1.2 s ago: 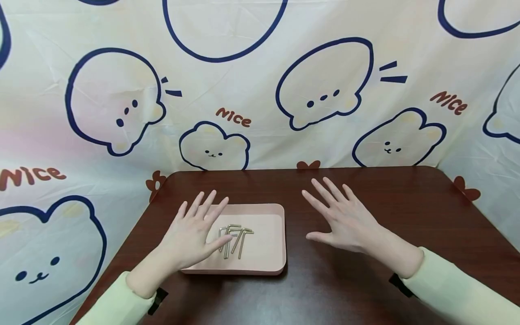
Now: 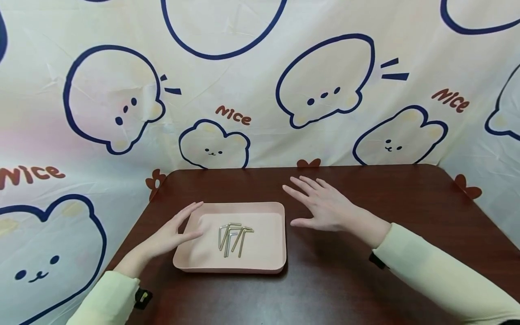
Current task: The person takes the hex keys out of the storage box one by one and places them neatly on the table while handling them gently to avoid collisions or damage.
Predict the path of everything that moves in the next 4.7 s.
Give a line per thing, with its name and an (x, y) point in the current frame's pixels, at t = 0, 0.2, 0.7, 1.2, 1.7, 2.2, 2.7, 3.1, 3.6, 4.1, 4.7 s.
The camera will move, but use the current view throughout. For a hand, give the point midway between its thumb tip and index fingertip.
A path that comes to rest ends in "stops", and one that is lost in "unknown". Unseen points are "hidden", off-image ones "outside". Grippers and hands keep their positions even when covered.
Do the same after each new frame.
left hand: (198, 217) (196, 218) (193, 223) (192, 231) stops
right hand: (282, 204) (279, 205) (274, 206) (270, 209) (265, 210) (255, 219) (247, 224) (245, 231) stops

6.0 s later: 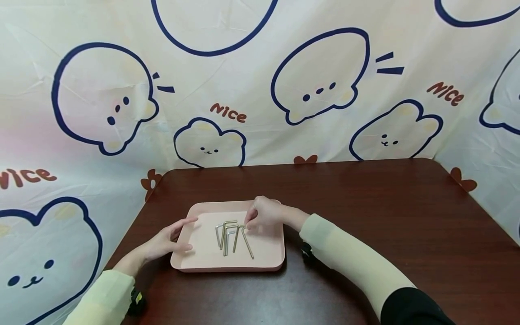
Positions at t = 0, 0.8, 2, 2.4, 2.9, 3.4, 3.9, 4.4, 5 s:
brass-colored L-shaped hex key: (247, 242) (258, 224) (288, 206) (294, 208) (298, 216) (300, 220) stops
right hand: (242, 228) (253, 211) (284, 194) (290, 197) (294, 204) (296, 209) stops

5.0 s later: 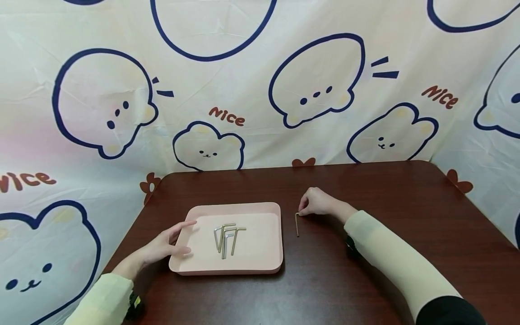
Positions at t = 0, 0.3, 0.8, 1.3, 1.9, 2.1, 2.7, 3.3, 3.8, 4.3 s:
right hand: (295, 215) (294, 214) (293, 212) (292, 201) (279, 194) (273, 193) (255, 200) (242, 210) (236, 218) (233, 230)

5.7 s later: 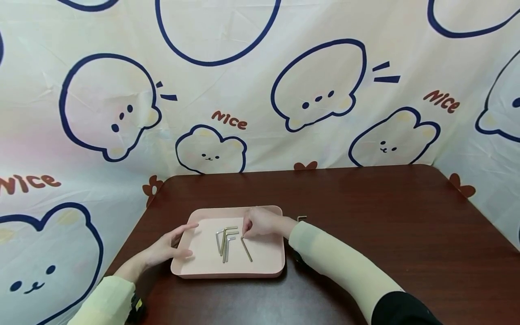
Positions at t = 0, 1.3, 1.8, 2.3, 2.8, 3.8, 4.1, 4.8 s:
brass-colored L-shaped hex key: (245, 248) (248, 242) (250, 235) (255, 226) (263, 220) (287, 209) (294, 209) (304, 212)
right hand: (239, 237) (242, 227) (245, 222) (249, 214) (257, 208) (282, 197) (289, 197) (298, 201)

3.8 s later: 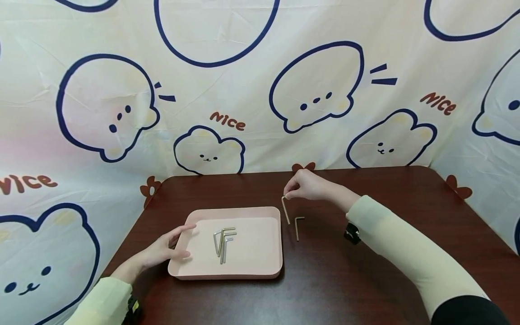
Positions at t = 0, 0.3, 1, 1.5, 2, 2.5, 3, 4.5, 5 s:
brass-colored L-shaped hex key: (285, 209) (292, 209) (301, 213) (308, 216) (312, 219) (313, 224) (312, 229) (308, 229) (307, 228)
right hand: (280, 198) (286, 198) (296, 202) (303, 205) (307, 209) (308, 214) (308, 217) (305, 219) (302, 216)

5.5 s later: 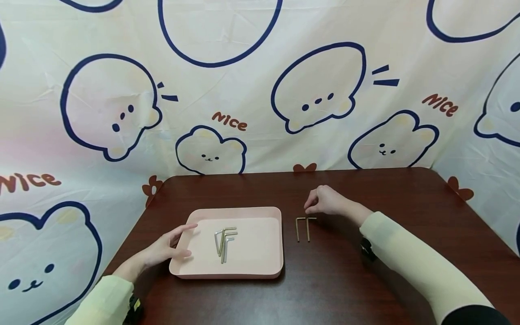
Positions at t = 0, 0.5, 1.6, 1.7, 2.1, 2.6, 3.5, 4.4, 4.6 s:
right hand: (300, 212) (295, 207) (275, 202) (272, 203) (264, 207) (256, 212) (245, 220) (230, 242) (229, 244)

